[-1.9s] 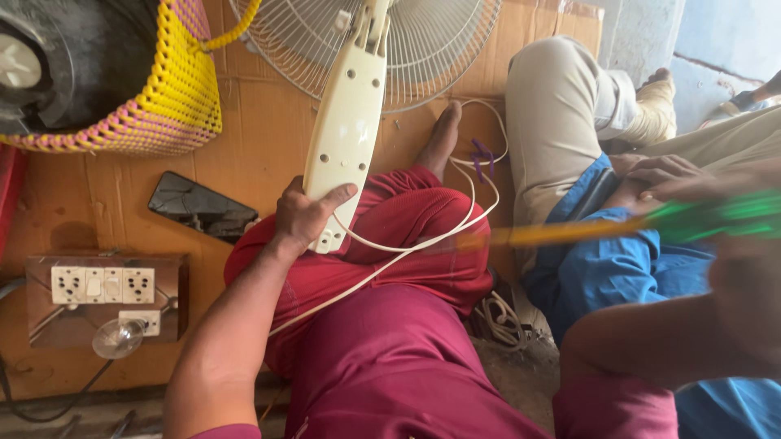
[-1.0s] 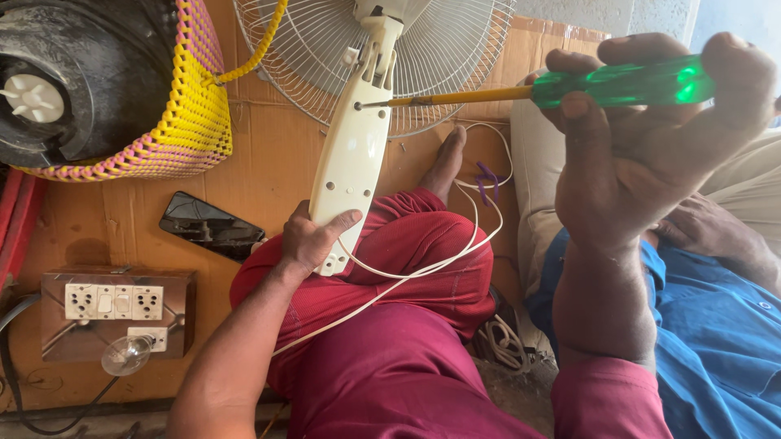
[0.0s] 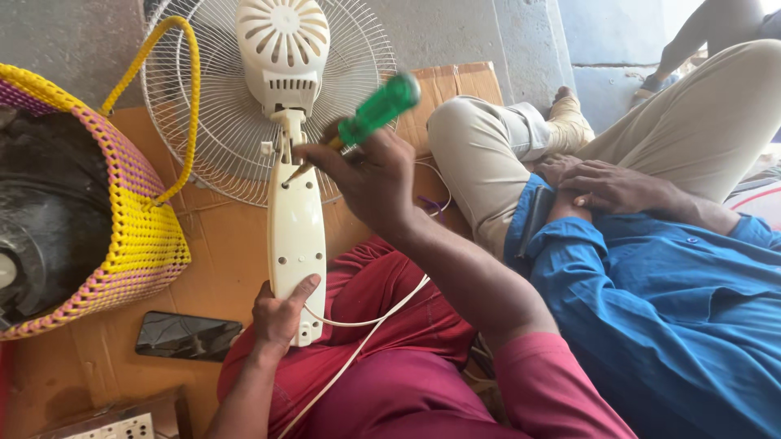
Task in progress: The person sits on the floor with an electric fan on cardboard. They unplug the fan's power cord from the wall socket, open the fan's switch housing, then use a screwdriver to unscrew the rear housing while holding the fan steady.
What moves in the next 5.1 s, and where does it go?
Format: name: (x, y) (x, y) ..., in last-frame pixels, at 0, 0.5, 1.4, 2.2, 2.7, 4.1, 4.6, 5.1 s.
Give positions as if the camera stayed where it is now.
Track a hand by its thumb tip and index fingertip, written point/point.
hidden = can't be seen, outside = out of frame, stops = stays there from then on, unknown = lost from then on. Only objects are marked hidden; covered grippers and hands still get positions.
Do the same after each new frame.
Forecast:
green-handled screwdriver with yellow shaft: (348, 134) (329, 127) (306, 137) (307, 139) (312, 129) (365, 158) (347, 172) (352, 165)
right hand: (306, 149)/(321, 134) (295, 156)/(304, 136) (282, 173)/(291, 141) (285, 175)/(278, 147) (270, 173)/(284, 129) (370, 133)/(400, 78) (350, 139)/(382, 89) (351, 127)/(385, 71)

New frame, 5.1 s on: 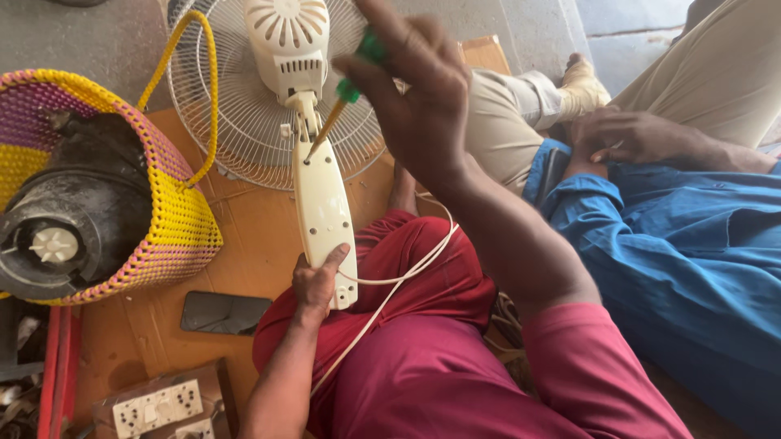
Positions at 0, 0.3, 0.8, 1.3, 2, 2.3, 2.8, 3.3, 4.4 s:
green-handled screwdriver with yellow shaft: (348, 94) (341, 101) (349, 88) (344, 85) (319, 107) (328, 87) (348, 85) (337, 106) (315, 105)
right hand: (344, 58)/outside (343, 67)/(354, 13) (340, 67)/(354, 7) (333, 71)/outside (318, 93)/(294, 28) (318, 73)/(325, 12) (344, 58)/outside (333, 83)/(341, 16) (310, 103)/(314, 37)

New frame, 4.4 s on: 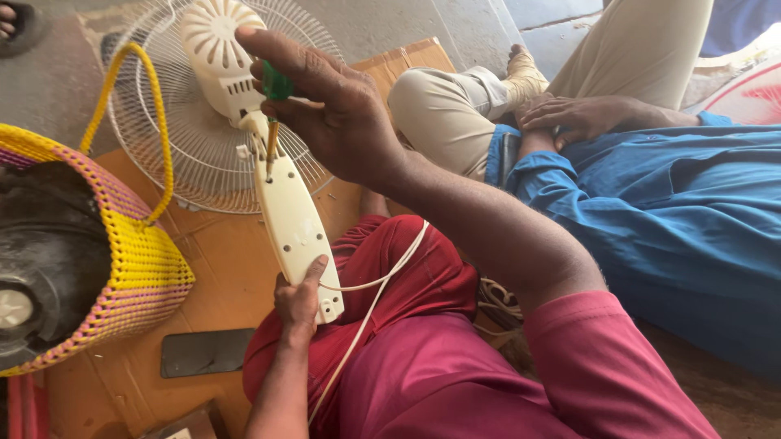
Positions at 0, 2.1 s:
green-handled screwdriver with yellow shaft: (275, 110) (299, 145)
cream electric fan with wire guard: (273, 165) (292, 174)
left hand: (323, 257)/(308, 252) (309, 268)/(299, 267)
right hand: (269, 110)/(263, 40) (424, 62)/(435, 31)

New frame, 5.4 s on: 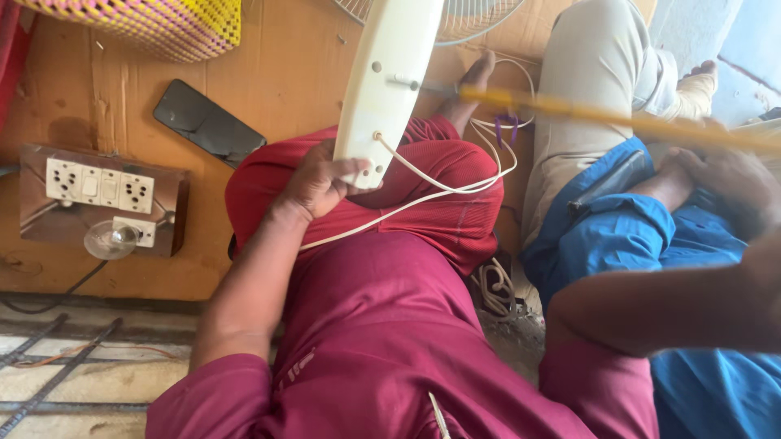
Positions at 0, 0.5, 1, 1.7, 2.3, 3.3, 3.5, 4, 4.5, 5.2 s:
green-handled screwdriver with yellow shaft: hidden (597, 234) (514, 216) (474, 235) (431, 259) (392, 231) (410, 239) (408, 280) (397, 213) (409, 223)
cream electric fan with wire guard: (400, 37) (388, 52) (389, 53) (392, 50) outside outside outside stops
left hand: (358, 159)/(374, 144) (324, 124)/(382, 137) (321, 123)/(383, 136) (324, 122)/(383, 134) (309, 127)/(365, 137) (283, 107)/(355, 126) (284, 104)/(354, 127) (289, 103)/(359, 119) (285, 106)/(347, 111) (285, 104)/(352, 112)

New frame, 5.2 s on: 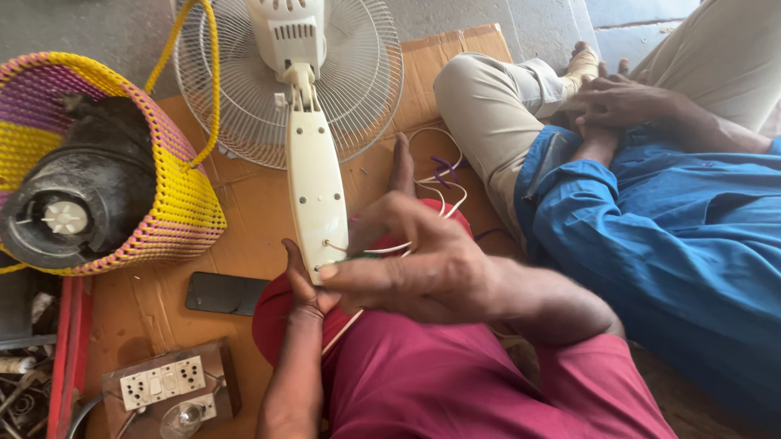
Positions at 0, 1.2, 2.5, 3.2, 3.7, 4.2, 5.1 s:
green-handled screwdriver with yellow shaft: (348, 262) (350, 313) (360, 285) (473, 233) (457, 231) (432, 247) (403, 267)
cream electric fan with wire guard: (306, 118) (305, 116) (301, 122) (323, 169) (324, 176) (323, 172) (321, 168)
left hand: (278, 241)/(331, 220) (276, 241)/(326, 223) (276, 246)/(325, 228) (292, 248)/(345, 234) stops
right hand: (354, 306)/(332, 290) (353, 339)/(326, 328) (353, 319)/(340, 315) (497, 242)/(472, 210) (481, 225)/(499, 200) (547, 251)/(470, 227) (481, 311)/(477, 271)

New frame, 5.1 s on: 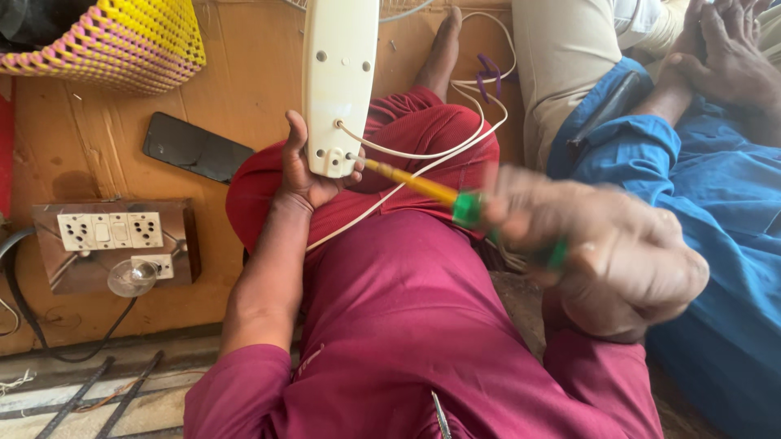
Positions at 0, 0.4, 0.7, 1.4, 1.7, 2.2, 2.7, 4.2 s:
green-handled screwdriver with yellow shaft: (466, 207) (459, 215) (450, 199) (429, 204) (458, 191) (468, 178) (433, 203) (468, 163)
cream electric fan with wire guard: (343, 24) outside outside outside outside outside outside outside
left hand: (284, 114)/(350, 122) (284, 114)/(346, 121) (279, 113)/(342, 119) (276, 109)/(341, 116) (280, 109)/(344, 119) (269, 111)/(339, 115) (248, 118)/(323, 106) (288, 140)/(334, 116)
right hand: (542, 287)/(587, 252) (511, 274)/(547, 248) (477, 267)/(479, 230) (459, 250)/(491, 230) (484, 218)/(515, 179) (455, 211)/(492, 164) (440, 222)/(500, 163) (431, 188)/(475, 120)

